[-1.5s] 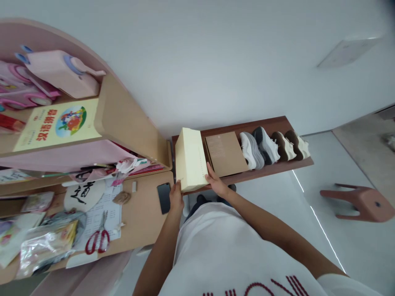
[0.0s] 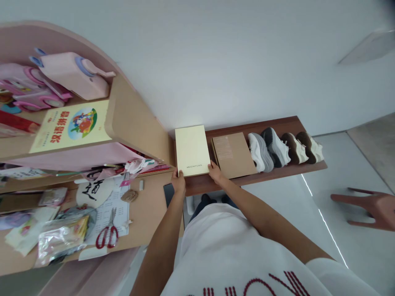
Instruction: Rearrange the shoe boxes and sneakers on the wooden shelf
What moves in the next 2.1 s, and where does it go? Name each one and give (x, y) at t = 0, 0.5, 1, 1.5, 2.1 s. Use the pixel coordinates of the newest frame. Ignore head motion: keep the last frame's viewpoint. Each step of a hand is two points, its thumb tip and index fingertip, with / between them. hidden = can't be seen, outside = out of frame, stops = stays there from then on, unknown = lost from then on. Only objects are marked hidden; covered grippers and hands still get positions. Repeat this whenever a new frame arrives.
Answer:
brown cardboard shoe box: (234, 155) (234, 155) (232, 155) (234, 153) (230, 145)
left hand: (181, 170)/(179, 167) (198, 187)/(198, 186) (217, 175)/(216, 176) unknown
right hand: (206, 162)/(207, 158) (232, 169)/(229, 162) (238, 169)/(237, 159) (237, 168)/(239, 157) (238, 155)/(240, 148)

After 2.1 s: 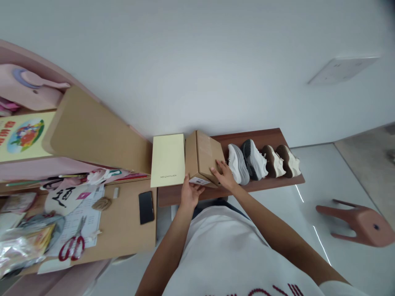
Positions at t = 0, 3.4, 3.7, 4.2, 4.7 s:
white sneaker with gray sole: (238, 164) (238, 164) (235, 162) (238, 161) (230, 146)
left hand: (187, 175)/(195, 175) (198, 178)/(192, 175) (228, 182)/(225, 178) (239, 179)/(239, 176) (237, 165)/(237, 162)
right hand: (211, 169)/(216, 161) (218, 168)/(217, 163) (241, 172)/(237, 168) (243, 173)/(239, 168) (236, 154)/(234, 153)

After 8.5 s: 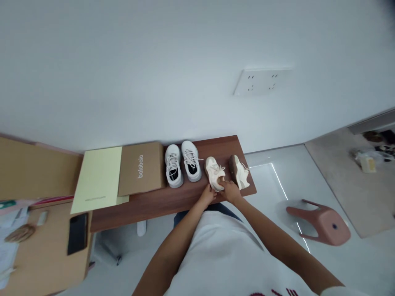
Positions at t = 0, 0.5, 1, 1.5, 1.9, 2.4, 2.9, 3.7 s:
cream sneaker with brown sole: (215, 173) (210, 158) (209, 158) stops
cream sneaker with brown sole: (239, 172) (239, 172) (239, 172) (232, 171) (224, 153) stops
left hand: (218, 188)/(216, 183) (215, 177)/(214, 171) (212, 178)/(209, 167) (211, 172)/(212, 169) (211, 173)/(208, 167) (204, 187)/(199, 178) (190, 194)/(184, 187) (215, 178)/(209, 169)
right hand: (222, 192)/(220, 186) (213, 174)/(210, 171) (220, 177)/(218, 168) (236, 184)/(237, 181) (223, 166)/(224, 161) (220, 167)/(221, 164) (220, 167)/(220, 163) (224, 168)/(227, 160)

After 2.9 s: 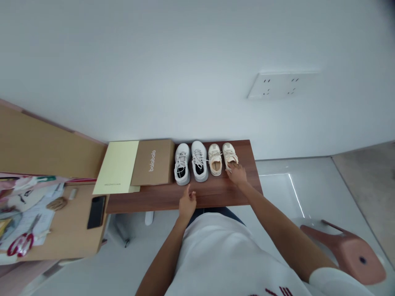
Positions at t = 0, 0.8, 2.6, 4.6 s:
cream sneaker with brown sole: (215, 159) (215, 158) (226, 162) (219, 166)
cream sneaker with brown sole: (230, 156) (230, 157) (243, 159) (229, 164)
left hand: (194, 193)/(190, 185) (220, 181)/(216, 171) (214, 183)/(212, 175) (137, 182)/(137, 177)
right hand: (228, 171)/(228, 166) (231, 172)/(235, 164) (245, 170)/(249, 167) (168, 177)/(171, 175)

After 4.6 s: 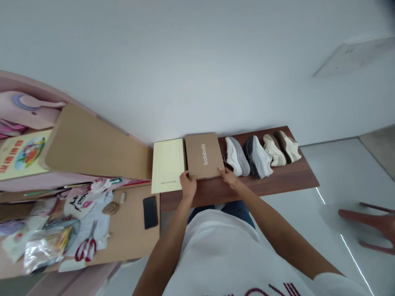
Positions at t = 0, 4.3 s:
pale yellow shoe box: (168, 165) (172, 176)
brown cardboard shoe box: (204, 155) (204, 169)
right hand: (219, 168)/(218, 168) (184, 193)/(187, 192)

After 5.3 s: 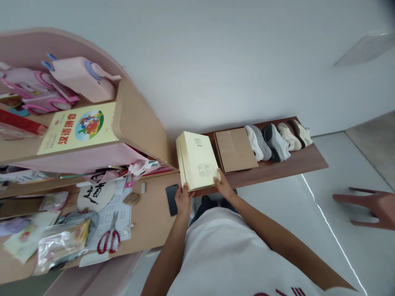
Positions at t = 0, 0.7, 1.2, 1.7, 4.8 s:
pale yellow shoe box: (198, 161) (195, 159) (198, 158) (200, 160) (194, 153)
left hand: (185, 183)/(186, 185) (194, 183)/(188, 182) (190, 181)/(192, 182) (192, 181)/(195, 182) unknown
right hand: (214, 176)/(215, 169) (203, 179)/(204, 171) (204, 177)/(207, 168) (212, 176)/(210, 169) (238, 162)/(238, 153)

